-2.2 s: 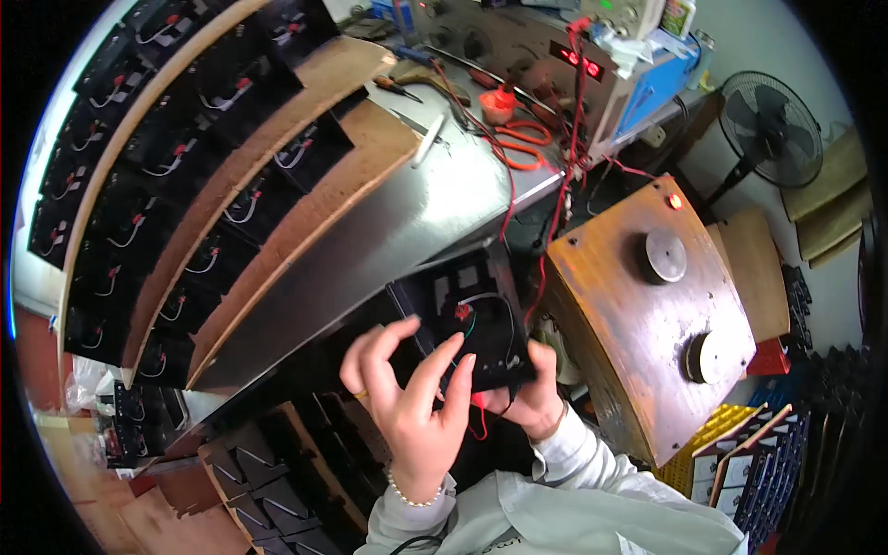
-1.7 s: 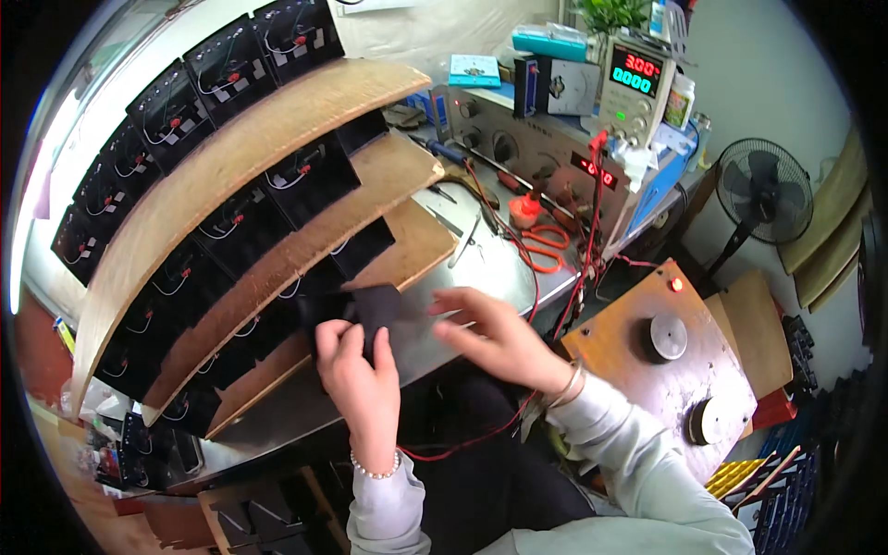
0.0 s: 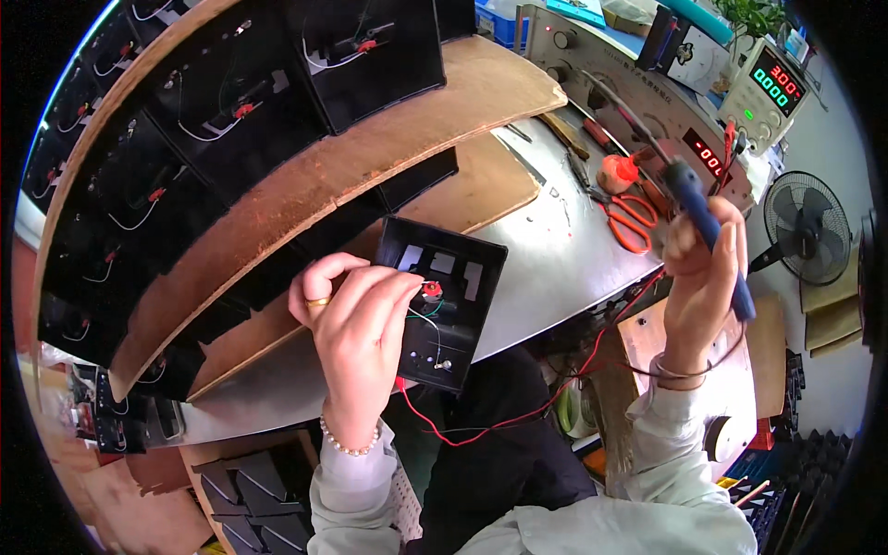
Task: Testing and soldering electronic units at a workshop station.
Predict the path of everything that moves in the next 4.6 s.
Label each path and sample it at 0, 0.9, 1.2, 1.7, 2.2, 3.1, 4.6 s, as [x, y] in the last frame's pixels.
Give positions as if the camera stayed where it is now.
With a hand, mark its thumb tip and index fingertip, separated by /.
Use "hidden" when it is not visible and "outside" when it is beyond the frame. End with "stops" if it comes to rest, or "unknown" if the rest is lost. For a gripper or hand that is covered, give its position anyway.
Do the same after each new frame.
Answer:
blue-handled soldering iron: [685, 191] [589, 332] [575, 338] [572, 344] [555, 374] [580, 346] [575, 347]
right hand: [738, 217]/[702, 194] [616, 374]/[632, 334] [601, 380]/[615, 346] [601, 389]/[617, 357] [581, 410]/[582, 406] [602, 381]/[603, 385] [602, 390]/[602, 357]

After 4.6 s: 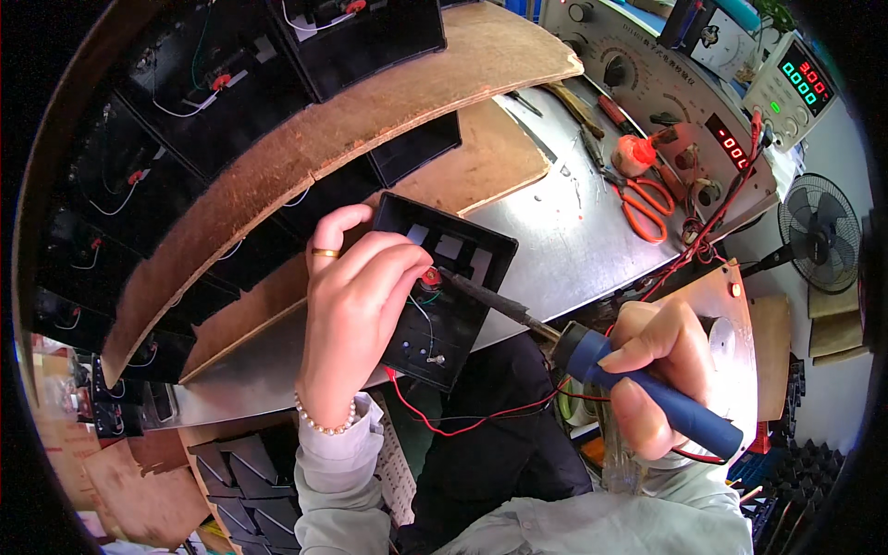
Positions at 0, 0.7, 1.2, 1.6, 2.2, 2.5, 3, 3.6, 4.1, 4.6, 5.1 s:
analog voltmeter with black case: [441, 289] [443, 290] [445, 287] [449, 285] [430, 293] [426, 292] [418, 297] [431, 293] [427, 292] [435, 295] [435, 294]
blue-handled soldering iron: [584, 352] [593, 342] [581, 353] [604, 357] [699, 331] [703, 337] [684, 329] [659, 306] [627, 315] [619, 311] [641, 304]
red alligator clip test lead: [390, 373] [390, 375] [392, 372] [396, 372] [395, 377] [396, 377] [397, 382] [401, 382] [398, 377] [409, 393] [399, 376]
left hand: [417, 267]/[417, 259] [416, 269]/[418, 261] [418, 268]/[420, 260] [416, 271]/[418, 259] [413, 271]/[413, 265] [411, 270]/[411, 265] [406, 276]/[406, 271] [402, 305]/[398, 282] [394, 274]/[397, 257] [406, 275]/[409, 261] [408, 276]/[415, 263]
right hand: [610, 401]/[613, 363] [625, 381]/[625, 348] [609, 380]/[609, 385] [622, 398]/[627, 385] [729, 361]/[720, 339] [728, 366]/[721, 346] [701, 357]/[699, 338] [667, 330]/[672, 316] [622, 345]/[640, 329] [608, 341]/[631, 326] [662, 320]/[654, 308]

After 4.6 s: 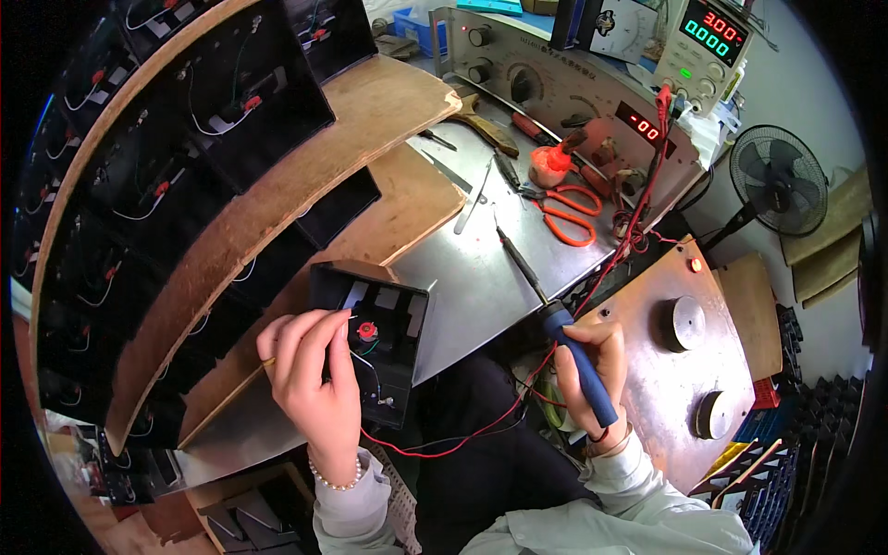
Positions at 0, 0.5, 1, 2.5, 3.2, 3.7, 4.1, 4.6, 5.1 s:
analog voltmeter with black case: [370, 341] [370, 340] [385, 332] [396, 329] [392, 335] [388, 336] [385, 335] [381, 338] [361, 330]
blue-handled soldering iron: [556, 321] [579, 308] [634, 310] [460, 402] [489, 397] [593, 367] [635, 335] stops
red alligator clip test lead: [364, 430] [352, 417] [362, 422] [359, 416] [354, 418] [352, 420] [352, 420] [354, 421] [396, 455]
left hand: [342, 328]/[341, 316] [344, 328]/[346, 317] [355, 326]/[357, 316] [356, 328]/[359, 317] [357, 331]/[359, 319] [354, 332]/[357, 320] [353, 330]/[358, 318] [350, 329]/[344, 300] [397, 359]/[363, 348]
right hand: [551, 351]/[570, 332] [604, 319]/[594, 309] [672, 295]/[652, 296] [520, 431]/[524, 402] [564, 445]/[578, 399] [661, 403]/[663, 361] [689, 361]/[684, 331] [674, 358]/[670, 337] [623, 343]/[636, 328]

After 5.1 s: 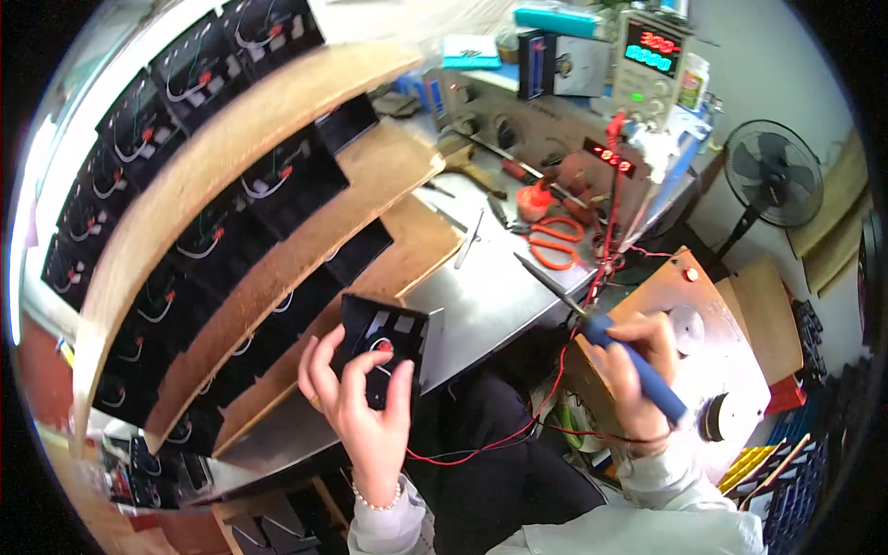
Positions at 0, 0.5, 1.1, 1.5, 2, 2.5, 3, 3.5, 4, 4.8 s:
analog voltmeter with black case: [384, 347] [404, 337] [385, 355] [383, 357] [377, 359] [386, 359] [375, 359] [688, 390] [741, 393] [740, 398]
blue-handled soldering iron: [598, 327] [460, 218] [439, 178] stops
red alligator clip test lead: [411, 452] [408, 459] [440, 400] [437, 395] [430, 402] [441, 401] [434, 396] hidden hidden hidden
left hand: [412, 367]/[384, 357] [391, 374]/[382, 381] [361, 391]/[293, 351] [384, 386]/[309, 325] [377, 392]/[304, 329] [384, 390]/[310, 328] [383, 392]/[314, 330] [524, 488]/[514, 452] [525, 475]/[528, 448] [513, 493]/[515, 473]
right hand: [602, 346]/[613, 332] [454, 206]/[442, 200] [484, 247]/[469, 227] [467, 234]/[474, 208] [441, 172]/[442, 175] [436, 171]/[437, 170] [418, 409]/[439, 332] [654, 429]/[722, 391] [715, 402]/[764, 407] [714, 403]/[764, 409]

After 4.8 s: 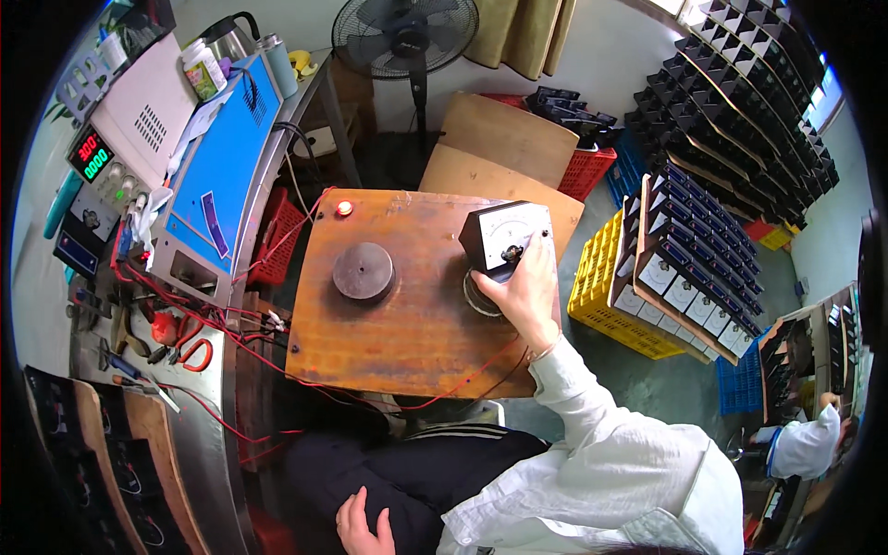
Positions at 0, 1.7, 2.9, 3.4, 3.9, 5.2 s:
analog voltmeter with black case: [505, 241] [232, 509] outside outside outside hidden
red alligator clip test lead: hidden [305, 477] [328, 431] [338, 408] [348, 385] [383, 347]
left hand: [383, 510]/[368, 495] [257, 523]/[182, 521] unknown
right hand: [479, 274]/[540, 228] [295, 506]/[284, 490] [327, 479]/[317, 468] [333, 464]/[325, 453] [333, 437]/[326, 428] [351, 360]/[360, 359]

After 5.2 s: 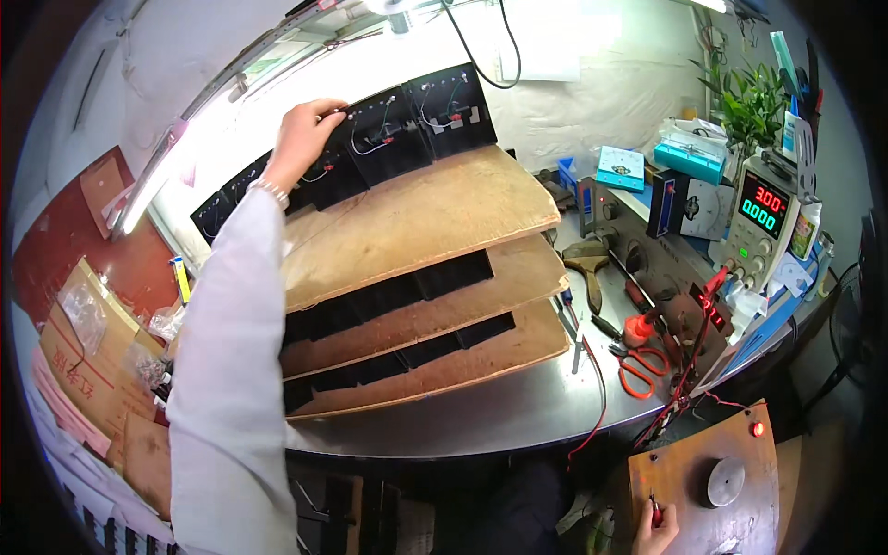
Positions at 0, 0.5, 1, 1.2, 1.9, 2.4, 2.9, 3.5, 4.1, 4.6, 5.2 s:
analog voltmeter with black case: [327, 166] [314, 215] [456, 411] [483, 423] [498, 425] [487, 425] [492, 440] [746, 550] [746, 535] [749, 534] [753, 433]
analog voltmeter with black case: hidden [376, 185] [402, 180] stops
red alligator clip test lead: [655, 513] [653, 502] [590, 518] [556, 524] [527, 499] [529, 464] hidden hidden hidden hidden hidden
black alligator clip test lead: hidden hidden hidden [537, 511] [482, 486] [479, 482] hidden hidden hidden hidden hidden
left hand: [341, 118]/[341, 108] [305, 220]/[301, 169] [407, 454]/[330, 379] [455, 453]/[419, 390] [471, 452]/[438, 385] [470, 448]/[437, 378] [480, 473]/[450, 410] [554, 549]/[580, 517] outside/[568, 537] outside/[560, 542] outside/[534, 537]
right hand: [651, 500]/[651, 506] [649, 494]/[650, 495] [615, 496]/[625, 493] [536, 520]/[547, 514] [512, 502]/[525, 494] [524, 472]/[536, 465] [481, 499]/[538, 441] unknown

